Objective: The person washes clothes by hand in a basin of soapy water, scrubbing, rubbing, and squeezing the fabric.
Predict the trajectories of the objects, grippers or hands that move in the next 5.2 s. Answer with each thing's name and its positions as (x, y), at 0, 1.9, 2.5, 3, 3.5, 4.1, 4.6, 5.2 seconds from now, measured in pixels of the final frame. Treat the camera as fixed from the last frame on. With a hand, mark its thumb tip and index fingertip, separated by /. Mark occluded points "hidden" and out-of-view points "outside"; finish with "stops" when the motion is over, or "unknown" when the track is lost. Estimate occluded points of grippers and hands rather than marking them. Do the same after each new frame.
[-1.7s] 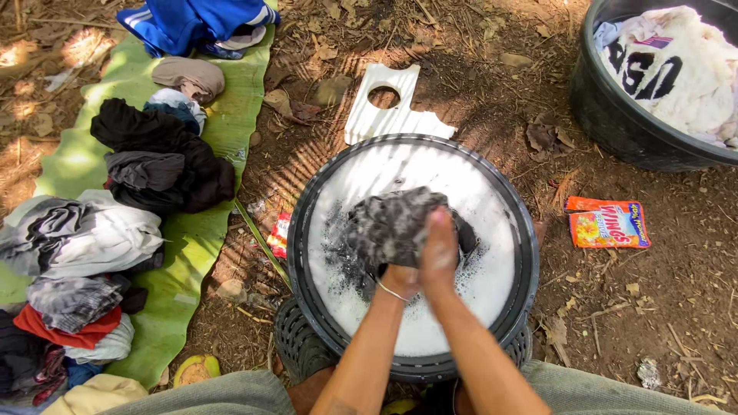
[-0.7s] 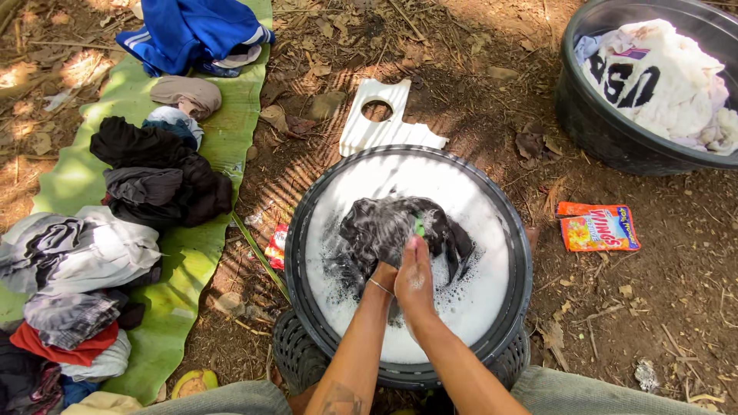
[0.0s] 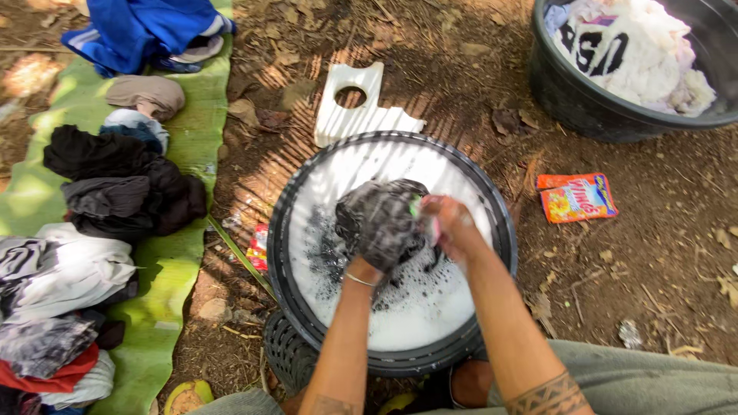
black garment with green print: (384, 221) (400, 225) (389, 240) (409, 246) (395, 233) (414, 224) (387, 241) (410, 239)
left hand: (398, 236)/(408, 214) (379, 217)/(381, 214) (359, 201)/(357, 204) (386, 238)/(371, 250) (302, 241)/(307, 233) (384, 219)/(396, 222) (354, 240)/(343, 225) (372, 224)/(381, 221)
right hand: (422, 199)/(420, 199) (354, 266)/(367, 250) (413, 207)/(425, 204) (433, 208)/(417, 189) (454, 185)/(444, 175) (363, 251)/(363, 246) (417, 243)/(405, 217) (449, 179)/(432, 183)

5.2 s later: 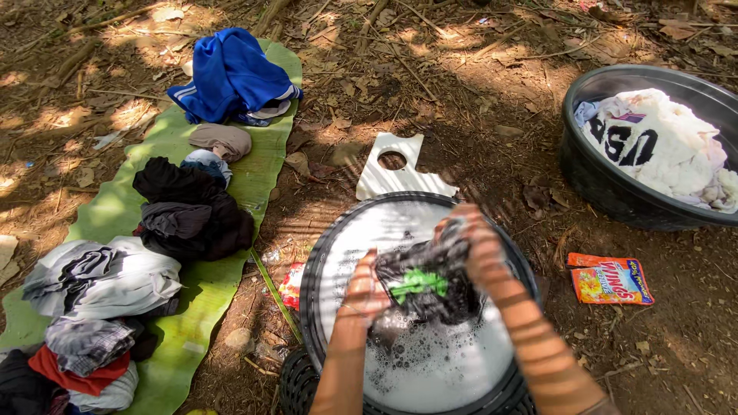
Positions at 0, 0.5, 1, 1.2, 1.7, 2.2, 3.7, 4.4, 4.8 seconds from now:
black garment with green print: (427, 280) (439, 276) (417, 290) (430, 284) (437, 286) (429, 292) (395, 289) (417, 291) (400, 266)
left hand: (394, 264)/(402, 263) (417, 258)/(426, 260) (398, 250)/(403, 257) (400, 264)/(404, 264) (387, 259)/(404, 264) (413, 260)/(400, 281) (389, 256)/(409, 266) (406, 263)/(397, 262) (350, 242)/(356, 232)
right hand: (466, 226)/(450, 228) (384, 287)/(388, 290) (409, 283)/(413, 281) (450, 240)/(454, 240) (373, 292)/(379, 285) (482, 203)/(472, 231) (388, 261)/(391, 263) (452, 232)/(449, 234) (448, 281)/(436, 274)

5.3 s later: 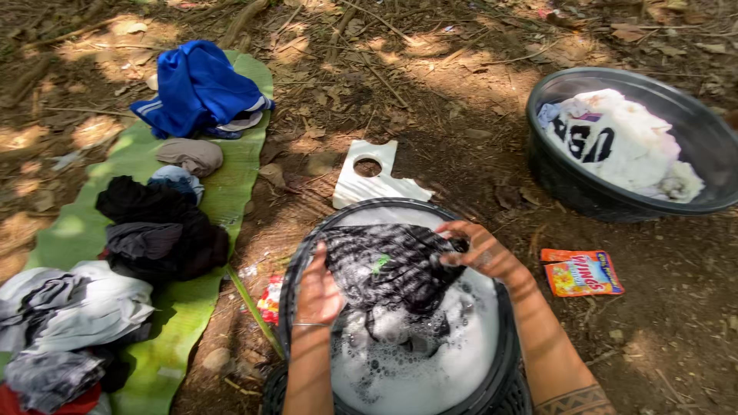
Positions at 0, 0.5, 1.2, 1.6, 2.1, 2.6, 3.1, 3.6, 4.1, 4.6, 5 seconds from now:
black garment with green print: (386, 271) (394, 288) (405, 291) (413, 271) (413, 294) (402, 285) (386, 290) (366, 276) (364, 278) (394, 275) (427, 289)
left hand: (320, 257)/(326, 246) (385, 283)/(397, 276) (392, 295)/(399, 284) (363, 292)/(350, 287) (380, 269)/(396, 278) (380, 310)/(366, 311) (351, 320)/(361, 263) (311, 282)/(320, 245) (385, 300)/(405, 295) (348, 244)/(349, 232) (437, 293)/(401, 252)
right hand: (440, 257)/(440, 226) (356, 320)/(353, 315) (420, 259)/(413, 243) (463, 212)/(464, 200) (346, 324)/(360, 320) (444, 215)/(445, 229) (407, 297)/(424, 286) (410, 272)/(421, 278) (386, 267)/(384, 260) (422, 218)/(424, 223) (457, 212)/(460, 224)

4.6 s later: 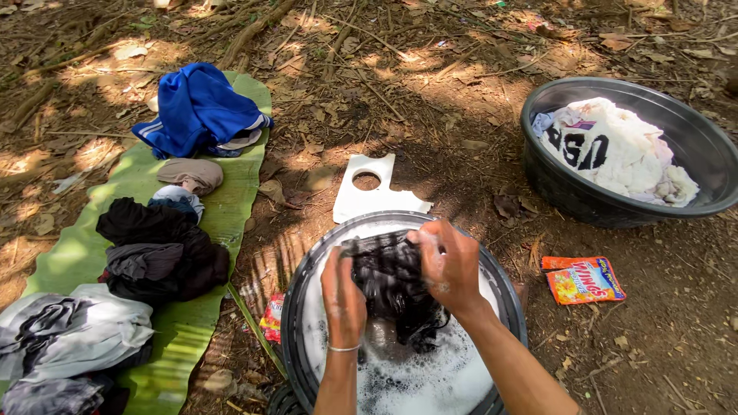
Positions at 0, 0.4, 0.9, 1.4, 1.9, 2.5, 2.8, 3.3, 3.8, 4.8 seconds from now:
black garment with green print: (394, 286) (428, 298) (390, 265) (385, 317) (407, 293) (394, 275) (392, 272) (376, 265) (391, 274) (398, 284)
left hand: (348, 256)/(348, 244) (437, 302)/(400, 262) (383, 269)/(380, 247) (348, 258)/(354, 241) (412, 278)/(435, 271) (266, 259)/(292, 256) (212, 256)/(252, 249) (326, 280)/(327, 247) (379, 268)/(350, 208) (381, 268)/(400, 272)
right hand: (419, 228)/(422, 233) (453, 221)/(457, 232) (409, 302)/(398, 287) (421, 307)/(416, 306) (410, 281)/(401, 285) (462, 225)/(451, 248) (486, 217)/(480, 235) (395, 288)/(402, 287) (400, 321)/(390, 296) (357, 323)/(355, 310)

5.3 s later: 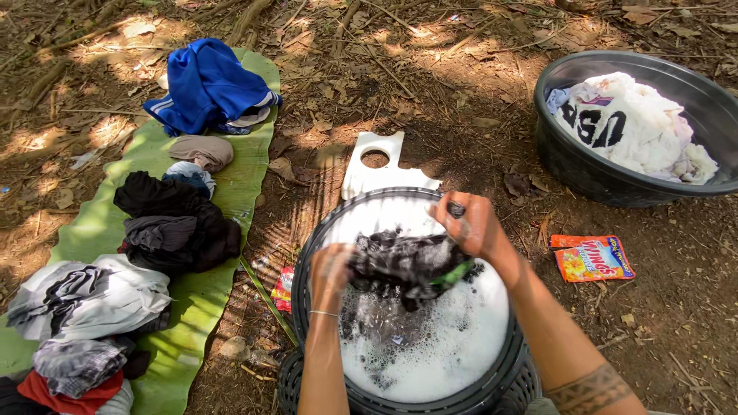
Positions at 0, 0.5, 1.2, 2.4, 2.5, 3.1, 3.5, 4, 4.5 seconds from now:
black garment with green print: (409, 265) (409, 268) (407, 271) (427, 288) (436, 290) (404, 299) (396, 288) (417, 281) (427, 292)
left hand: (348, 244)/(346, 248) (368, 250)/(394, 266) (375, 252)/(393, 251) (396, 263)/(411, 268) (401, 255)/(418, 258) (361, 255)/(357, 248) (387, 249)/(392, 233) (397, 257)/(408, 278) (399, 241)/(414, 257)
right hand: (440, 202)/(442, 203) (413, 228)/(419, 235) (441, 213)/(439, 228) (424, 215)/(426, 226) (389, 267)/(393, 257) (407, 247)/(421, 268) (413, 254)/(412, 251) (414, 228)/(418, 236) (394, 255)/(405, 237)

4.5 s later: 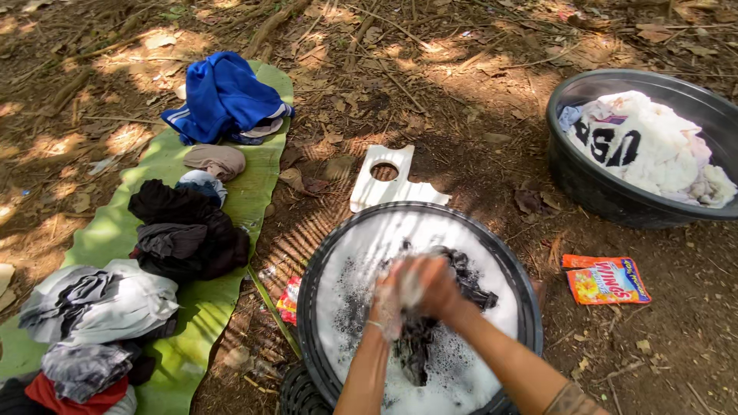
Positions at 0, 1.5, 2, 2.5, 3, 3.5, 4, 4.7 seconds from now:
black garment with green print: (429, 305) (418, 313) (424, 320) (385, 278) (422, 292) (425, 295) (417, 290) (416, 300)
left hand: (402, 253)/(417, 269) (416, 285)/(422, 291) (408, 287)/(417, 287) (312, 266)/(325, 251) (408, 269)/(421, 270) (417, 303)/(415, 297) (386, 261)/(407, 259) (390, 268)/(405, 269)
right hand: (397, 267)/(408, 250) (396, 281)/(398, 259) (402, 253)/(401, 235) (453, 272)/(445, 262) (364, 341)/(369, 331) (501, 230)/(481, 248) (456, 323)/(461, 300) (394, 300)/(390, 286)

